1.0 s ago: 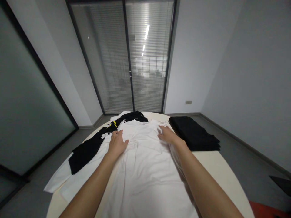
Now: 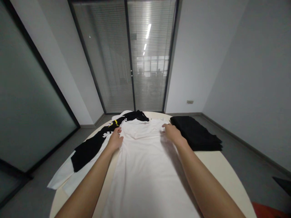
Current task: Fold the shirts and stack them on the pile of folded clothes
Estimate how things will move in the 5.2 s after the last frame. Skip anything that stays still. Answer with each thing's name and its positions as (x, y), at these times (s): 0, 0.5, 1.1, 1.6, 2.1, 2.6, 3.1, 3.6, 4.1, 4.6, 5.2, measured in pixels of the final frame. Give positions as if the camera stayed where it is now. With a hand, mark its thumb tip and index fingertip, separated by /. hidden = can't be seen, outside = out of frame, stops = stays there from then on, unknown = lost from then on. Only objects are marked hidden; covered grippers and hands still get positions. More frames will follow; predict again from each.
white shirt: (145, 167) (145, 168) (147, 175) (149, 177) (151, 176) (151, 182) (151, 177) (151, 166) stops
left hand: (121, 136)/(121, 129) (117, 136)/(118, 130) (136, 149)/(137, 140) (140, 141)/(136, 139) (140, 139)/(140, 139) (142, 153)/(137, 144) (140, 145)/(136, 141) (140, 143)/(143, 138) (146, 147)/(147, 139) stops
right hand: (163, 132)/(162, 128) (140, 144)/(141, 137) (143, 141)/(143, 138) (155, 141)/(154, 138) (159, 138)/(157, 137) (159, 152)/(159, 142) (158, 148)/(160, 143) (166, 131)/(166, 130) (179, 123)/(176, 119) (164, 132)/(162, 128) (159, 133)/(161, 128)

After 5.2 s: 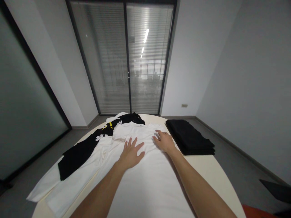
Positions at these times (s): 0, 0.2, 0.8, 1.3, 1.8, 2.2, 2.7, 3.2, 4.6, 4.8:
white shirt: (146, 170) (147, 169) (147, 169) (146, 170) (144, 167) (146, 168) (146, 172) (147, 173) hidden (145, 176)
right hand: (154, 137)/(156, 131) (152, 140)/(152, 129) (152, 141)/(154, 134) (154, 132)/(155, 130) (147, 130)/(151, 126) (153, 127)/(153, 125) (158, 136)/(157, 133) (164, 142)/(161, 137) unknown

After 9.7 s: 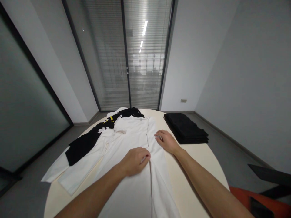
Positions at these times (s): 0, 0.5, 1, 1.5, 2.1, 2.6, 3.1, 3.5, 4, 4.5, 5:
white shirt: (140, 165) (138, 162) (138, 162) (138, 163) (139, 163) (137, 163) (137, 163) (138, 166) (137, 163) stops
left hand: (148, 157)/(150, 159) (149, 160)/(152, 158) (149, 158)/(153, 159) (143, 164)/(152, 162) (156, 209)/(160, 211) outside unknown
right hand: (157, 138)/(155, 136) (152, 133)/(149, 131) (149, 130)/(148, 130) (149, 136)/(146, 131) (153, 143)/(149, 139) (153, 143)/(150, 139) (153, 143)/(149, 139) (149, 147)/(144, 147) stops

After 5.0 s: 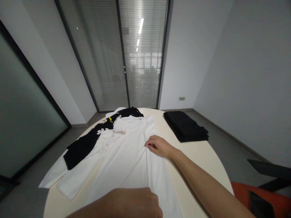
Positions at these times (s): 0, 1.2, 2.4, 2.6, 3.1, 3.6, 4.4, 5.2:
white shirt: (136, 162) (140, 162) (138, 153) (138, 153) (138, 154) (140, 153) (148, 153) (149, 160)
left hand: outside (156, 153)/(156, 145) (148, 141)/(148, 135) (149, 142)/(149, 135) (148, 142)/(148, 133) (163, 169)/(167, 151) (181, 169)/(180, 153) (159, 158)/(159, 144)
right hand: (149, 146)/(145, 147) (156, 134)/(153, 132) (152, 116)/(151, 116) (150, 117)/(150, 117) (152, 117)/(155, 117) (156, 118)/(157, 117) (164, 120)/(164, 119) (154, 123)/(155, 124)

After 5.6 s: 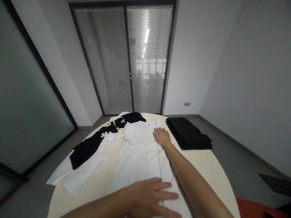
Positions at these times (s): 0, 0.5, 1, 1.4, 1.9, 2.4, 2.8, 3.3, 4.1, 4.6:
white shirt: (146, 165) (148, 166) (147, 165) (144, 164) (142, 161) (141, 162) (142, 163) (144, 162) (152, 162) (153, 162)
left hand: outside/(185, 215) outside (125, 139)/(124, 135) (124, 140)/(124, 135) (123, 140)/(123, 137) (124, 140)/(123, 138) (127, 139)/(124, 137) (131, 145)/(129, 141) (140, 161)/(149, 161) (142, 164)/(149, 166)
right hand: (155, 130)/(156, 129) (155, 131)/(157, 129) (154, 132)/(155, 131) (142, 127)/(143, 126) (129, 126)/(129, 123) (129, 127)/(126, 123) (126, 128)/(130, 128) (130, 132)/(131, 130) (142, 130)/(142, 122) (145, 130)/(145, 122)

